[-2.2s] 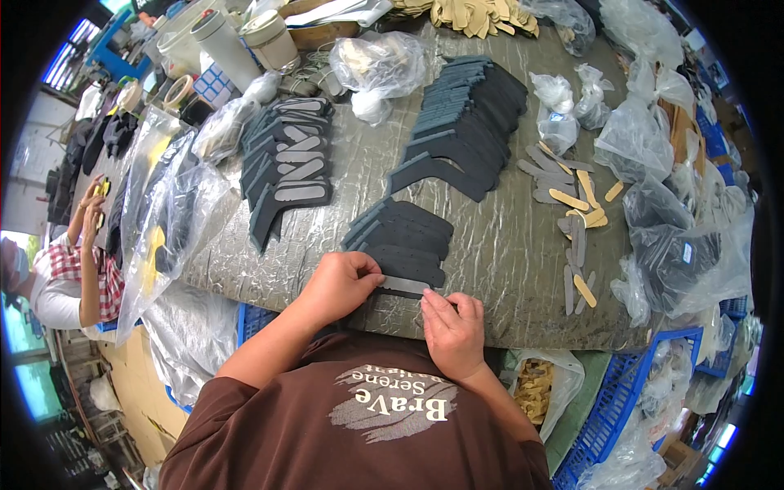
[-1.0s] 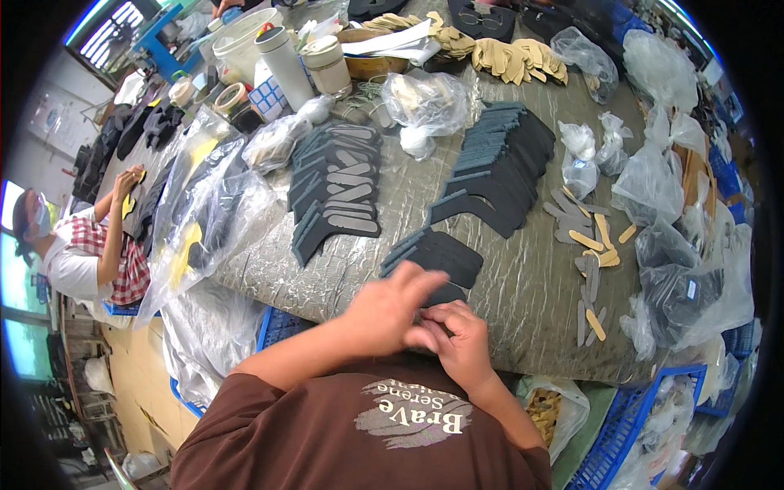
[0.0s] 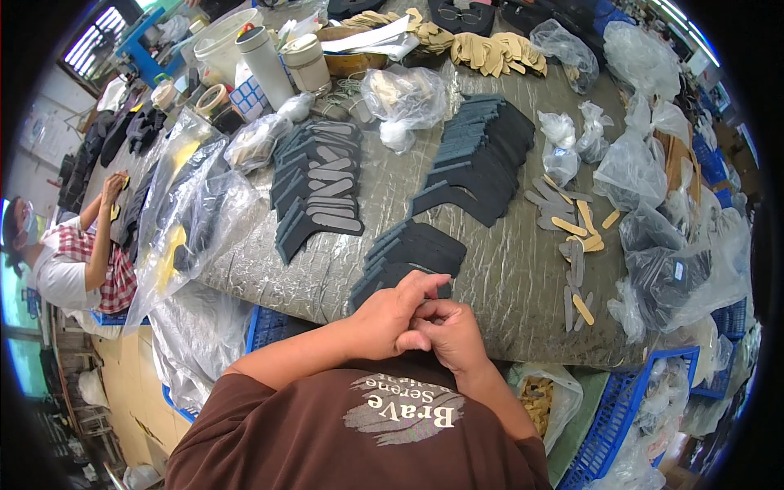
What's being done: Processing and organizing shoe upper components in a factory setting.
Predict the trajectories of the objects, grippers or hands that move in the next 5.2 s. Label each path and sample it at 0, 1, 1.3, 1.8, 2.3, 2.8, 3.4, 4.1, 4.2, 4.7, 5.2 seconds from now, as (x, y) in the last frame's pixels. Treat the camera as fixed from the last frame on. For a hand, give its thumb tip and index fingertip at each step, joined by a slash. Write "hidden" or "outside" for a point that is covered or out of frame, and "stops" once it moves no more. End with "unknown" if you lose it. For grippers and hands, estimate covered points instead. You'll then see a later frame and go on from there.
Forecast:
grey adhesive strip: hidden hidden hidden hidden (405, 320) (403, 329) (407, 282) (415, 302) (416, 301) (416, 299) (395, 277)
dark angled shoe upper piece: hidden hidden hidden hidden hidden hidden (403, 297) (403, 297) (403, 297) (403, 297) (378, 282)
left hand: (432, 357)/(444, 278) (426, 360)/(436, 271) (429, 361)/(436, 269) (426, 361)/(438, 274) (412, 288)/(433, 289) (412, 286)/(416, 283) (380, 275)/(377, 271) (391, 295)/(386, 295) (391, 294)/(386, 295) (394, 292)/(388, 288) (363, 272)/(357, 267)
right hand: (412, 321)/(408, 320) (409, 318)/(407, 316) (410, 319)/(408, 316) (410, 323)/(407, 321) (408, 328)/(411, 322) (420, 315)/(417, 311) (477, 303)/(478, 295) (428, 335)/(428, 316) (428, 334)/(428, 316) (429, 335)/(428, 315) (432, 327)/(434, 312)

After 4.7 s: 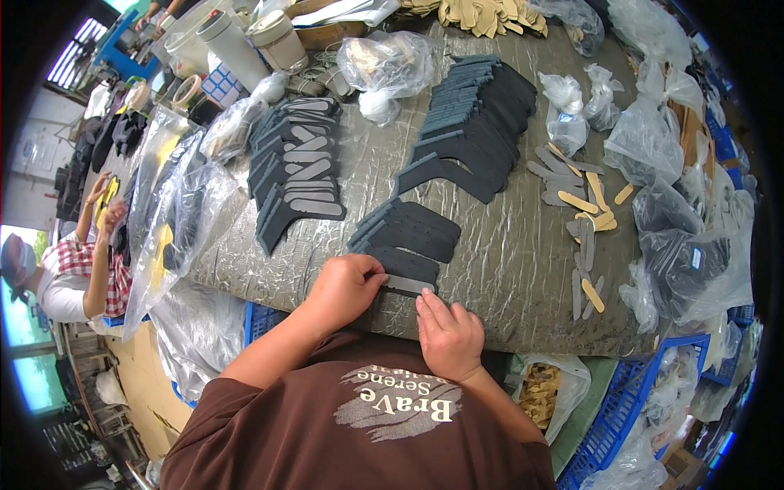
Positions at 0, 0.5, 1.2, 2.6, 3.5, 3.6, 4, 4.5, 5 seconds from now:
grey adhesive strip: (408, 284) (382, 261) (316, 211) stops
dark angled shoe upper piece: (388, 290) (359, 272) (290, 217) stops
dark angled shoe upper piece: hidden hidden hidden hidden (385, 287) (385, 287) (385, 287) (385, 287) (370, 277)
left hand: (383, 277)/(377, 274) (348, 258)/(341, 253) (429, 350)/(436, 262) (407, 370)/(424, 264) (376, 266)/(373, 263) (379, 270)/(374, 269) (380, 275)/(375, 276) (378, 278)/(374, 274) (354, 264)/(349, 259)
right hand: (423, 322)/(422, 301) (425, 314)/(427, 298) (402, 307)/(399, 306) (397, 314)/(395, 315) (431, 311)/(430, 300) (425, 313)/(424, 302) (428, 315)/(424, 301) (425, 311)/(425, 303) (426, 303)/(431, 286)

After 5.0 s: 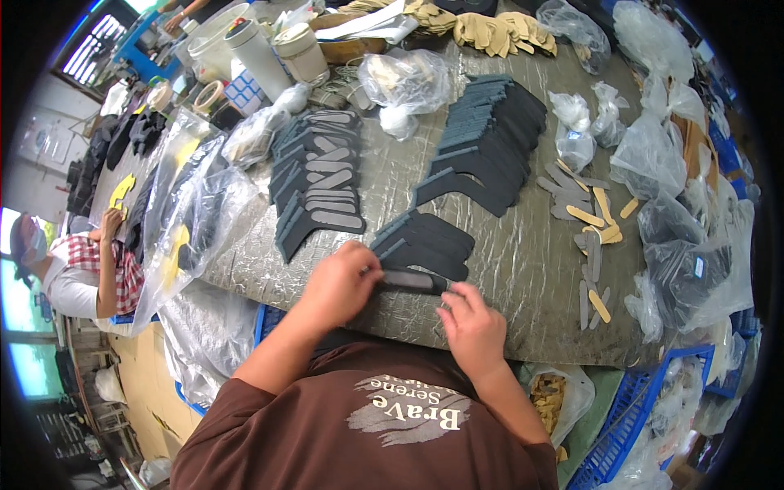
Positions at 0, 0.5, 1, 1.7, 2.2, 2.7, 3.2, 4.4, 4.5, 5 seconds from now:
grey adhesive strip: (407, 281) (324, 213) (324, 213) (324, 213) (324, 213) (324, 213) (324, 213) hidden hidden hidden
grey adhesive strip: hidden hidden hidden (425, 296) (413, 299) (412, 301) (414, 301) (328, 231) stops
dark angled shoe upper piece: (386, 285) (301, 223) (301, 223) (301, 223) (301, 223) (301, 223) (301, 223) hidden hidden hidden
bunch of tan backing papers: hidden hidden (436, 318) (462, 321) hidden hidden hidden hidden hidden (431, 337)
left hand: (370, 272)/(365, 267) (420, 345)/(418, 256) (430, 372)/(442, 273) (398, 303)/(397, 295) (387, 294)/(380, 296) (386, 294)/(380, 297) (387, 295)/(379, 297) (443, 373)/(456, 291) (441, 377)/(456, 293) (418, 302)/(442, 290)
right hand: (439, 312)/(445, 296) (411, 307)/(410, 297) (411, 320)/(406, 317) (471, 292)/(472, 292) (438, 329)/(434, 317) (438, 330)/(432, 317) (438, 330)/(433, 317) (416, 328)/(413, 328) (414, 329)/(412, 328) (409, 334)/(408, 332)

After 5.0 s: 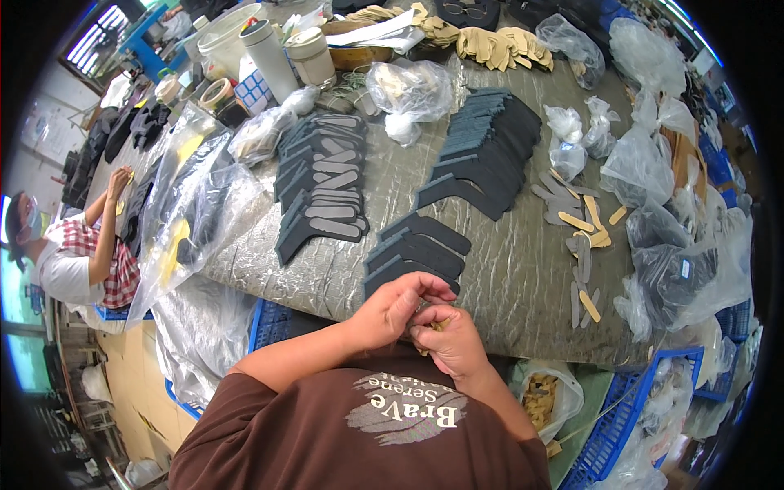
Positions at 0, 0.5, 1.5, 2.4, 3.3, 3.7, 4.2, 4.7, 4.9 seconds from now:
grey adhesive strip: hidden (420, 342) (431, 282) (372, 250) (340, 233) stops
grey adhesive strip: hidden hidden hidden hidden hidden (406, 319) (417, 274) (423, 296) (424, 297)
dark angled shoe upper piece: (402, 269) (402, 269) (402, 269) (356, 256) (312, 238) stops
bunch of tan backing papers: (431, 333) (435, 341) hidden hidden hidden (430, 342) (480, 319) hidden hidden
left hand: (423, 297)/(444, 288) (422, 324)/(429, 312) (411, 272)/(404, 270) (343, 253)/(333, 251) (438, 360)/(448, 278) (423, 293)/(433, 279) (393, 274)/(388, 270) (405, 282)/(399, 279) (404, 283)/(398, 281)
right hand: (411, 330)/(409, 328) (433, 313)/(428, 313) (448, 313)/(448, 304) (442, 284)/(447, 266) (407, 319)/(406, 316) (430, 306)/(424, 307) (494, 290)/(494, 293) (439, 330)/(440, 320) (440, 330)/(440, 320)

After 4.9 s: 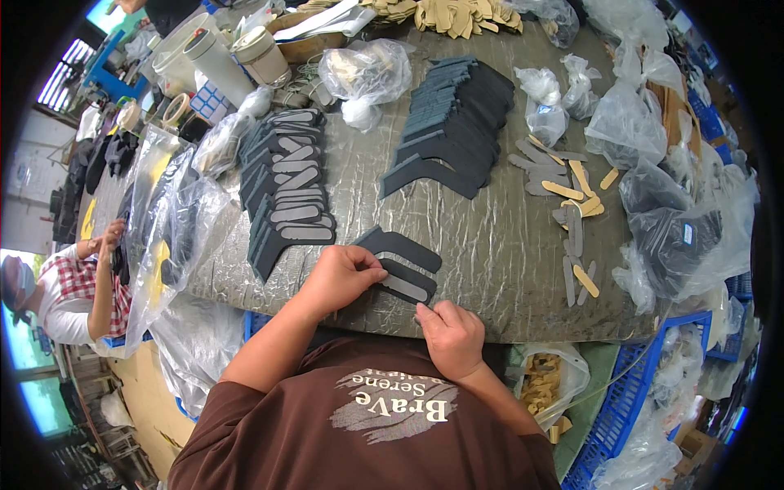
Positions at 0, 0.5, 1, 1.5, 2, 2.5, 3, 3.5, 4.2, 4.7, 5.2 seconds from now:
grey adhesive strip: (404, 288) (405, 288) (396, 296) hidden hidden hidden hidden (315, 242) (311, 218) stops
dark angled shoe upper piece: (387, 272) (387, 272) (386, 288) hidden hidden hidden hidden (301, 245) (283, 224) stops
dark angled shoe upper piece: hidden hidden hidden hidden hidden hidden hidden (383, 267) hidden hidden (272, 226)
bunch of tan backing papers: hidden hidden (437, 304) hidden hidden hidden hidden hidden hidden (402, 319) (464, 304)
left hand: (380, 275)/(375, 273) (377, 276)/(374, 271) (360, 285)/(352, 277) (294, 235)/(290, 233) (293, 245)/(288, 243) (289, 235)/(283, 235) (302, 262)/(289, 253) (296, 263)/(292, 248) (409, 332)/(401, 246) (385, 289)/(397, 250) (360, 260)/(356, 260)
right hand: (424, 320)/(422, 310) (422, 318)/(422, 311) (414, 304)/(421, 287) (348, 272)/(334, 252) (345, 276)/(333, 254) (345, 277)/(333, 255) (345, 277)/(334, 255) (388, 283)/(394, 255) (367, 306)/(371, 293) (385, 296)/(379, 297) (471, 272)/(472, 275)

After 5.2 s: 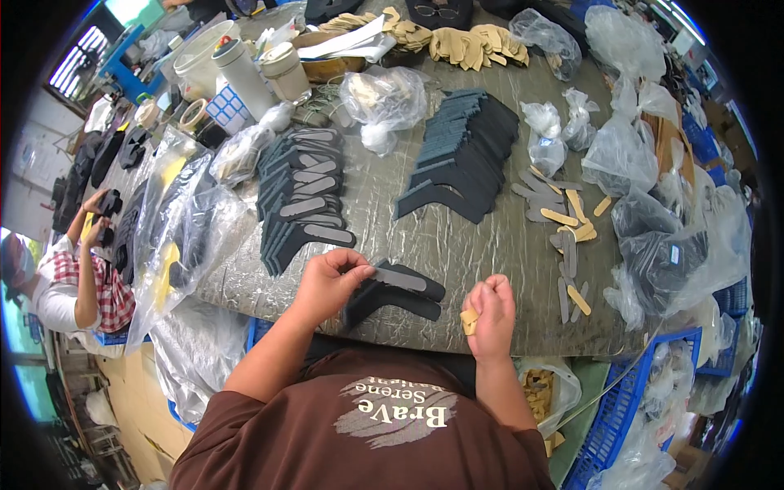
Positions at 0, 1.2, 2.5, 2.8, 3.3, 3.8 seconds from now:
grey adhesive strip: (398, 279) (417, 302) (314, 227) stops
grey adhesive strip: hidden hidden hidden hidden (414, 288) (404, 310)
bunch of tan backing papers: (469, 320) hidden (426, 318) (423, 349) (463, 317) hidden
left hand: (374, 275)/(371, 275) (390, 292)/(386, 288) (436, 360)/(441, 282) (424, 322)/(434, 286) (389, 293)/(389, 286) (384, 297)/(381, 297)
right hand: (477, 290)/(477, 293) (432, 334)/(430, 326) (402, 319)/(400, 318) (405, 317)/(405, 318) (473, 286)/(469, 289) (424, 342)/(420, 334)

